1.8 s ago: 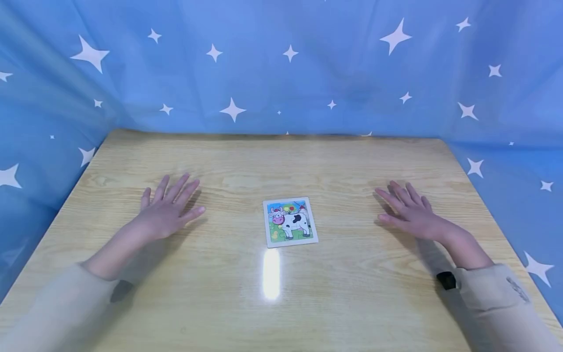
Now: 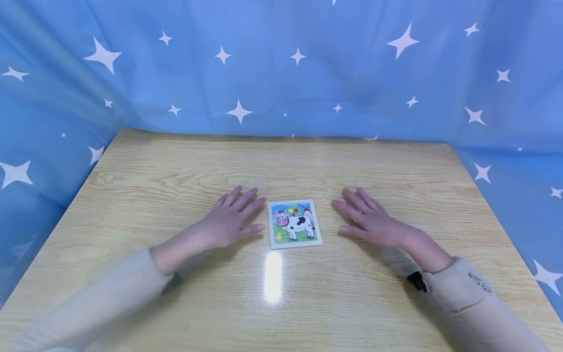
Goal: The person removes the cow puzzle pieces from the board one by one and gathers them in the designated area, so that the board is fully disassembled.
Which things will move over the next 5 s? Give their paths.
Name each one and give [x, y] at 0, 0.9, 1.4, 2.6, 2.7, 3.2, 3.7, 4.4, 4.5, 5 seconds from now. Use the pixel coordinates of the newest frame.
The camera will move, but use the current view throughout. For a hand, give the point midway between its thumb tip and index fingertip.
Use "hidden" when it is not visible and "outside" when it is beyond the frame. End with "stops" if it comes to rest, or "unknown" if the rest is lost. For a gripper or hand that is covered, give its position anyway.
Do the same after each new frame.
left hand: [270, 212] [285, 218] stops
right hand: [343, 217] [323, 221] [312, 225] [305, 229] unknown

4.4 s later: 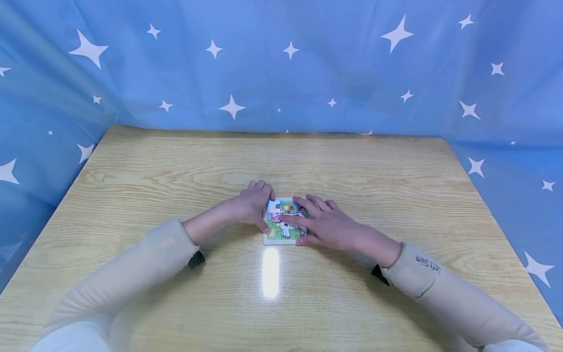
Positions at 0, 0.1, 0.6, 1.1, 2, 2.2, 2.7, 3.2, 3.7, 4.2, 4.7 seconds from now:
blue puzzle piece with cow horns: [274, 207] [274, 207] [275, 208] [276, 206] [254, 200] [242, 196] [222, 197] [202, 197] [188, 203] [181, 203] [181, 205]
left hand: [278, 217] [277, 217] [280, 215] [279, 202] [258, 195] [247, 192] [227, 193] [206, 193] [192, 198] [185, 198] [182, 194]

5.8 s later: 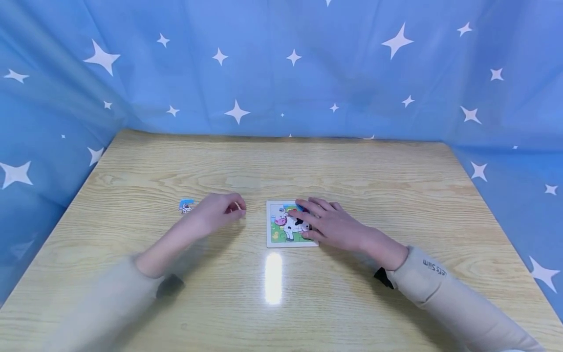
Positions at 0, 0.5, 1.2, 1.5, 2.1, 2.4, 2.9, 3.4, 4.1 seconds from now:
left hand: [251, 214] [272, 226] [285, 219] [287, 216] [290, 214] [290, 214] [290, 215] [291, 212] [293, 208]

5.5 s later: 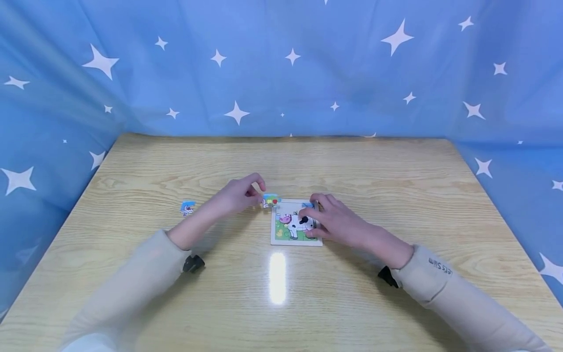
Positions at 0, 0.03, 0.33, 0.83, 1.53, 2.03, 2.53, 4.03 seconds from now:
puzzle piece with yellow sunflower: [272, 200] [270, 200] [261, 199] [249, 201] [231, 201] [215, 203] [210, 205] [209, 208]
left hand: [269, 196] [268, 196] [260, 196] [248, 199] [229, 199] [214, 201] [208, 203] [224, 207]

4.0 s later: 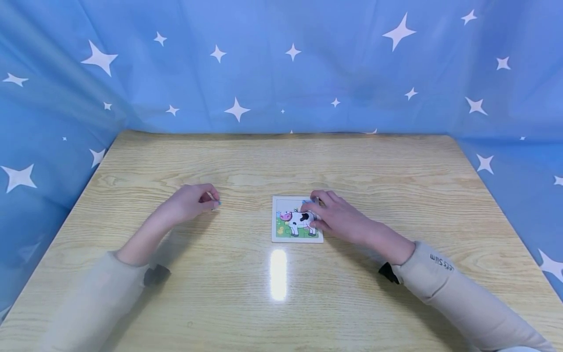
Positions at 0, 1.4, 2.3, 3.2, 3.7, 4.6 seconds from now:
left hand: [225, 205] [284, 215] [298, 217] [307, 216] stops

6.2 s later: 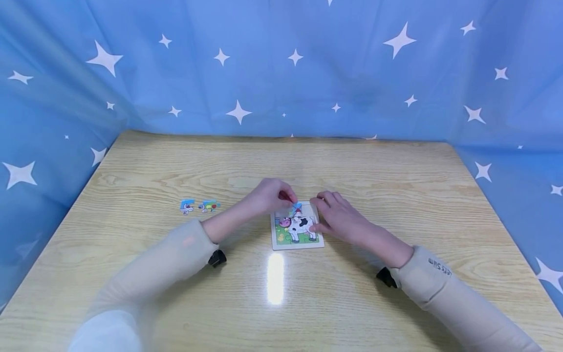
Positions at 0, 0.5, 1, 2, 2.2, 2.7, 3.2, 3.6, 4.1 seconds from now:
blue puzzle piece with red roof: [296, 210] [281, 210] [268, 209] [242, 205] [236, 204] [228, 204] stops
left hand: [300, 206] [285, 205] [270, 204] [245, 199] [239, 198] [231, 199] [231, 198] [232, 195] [241, 199]

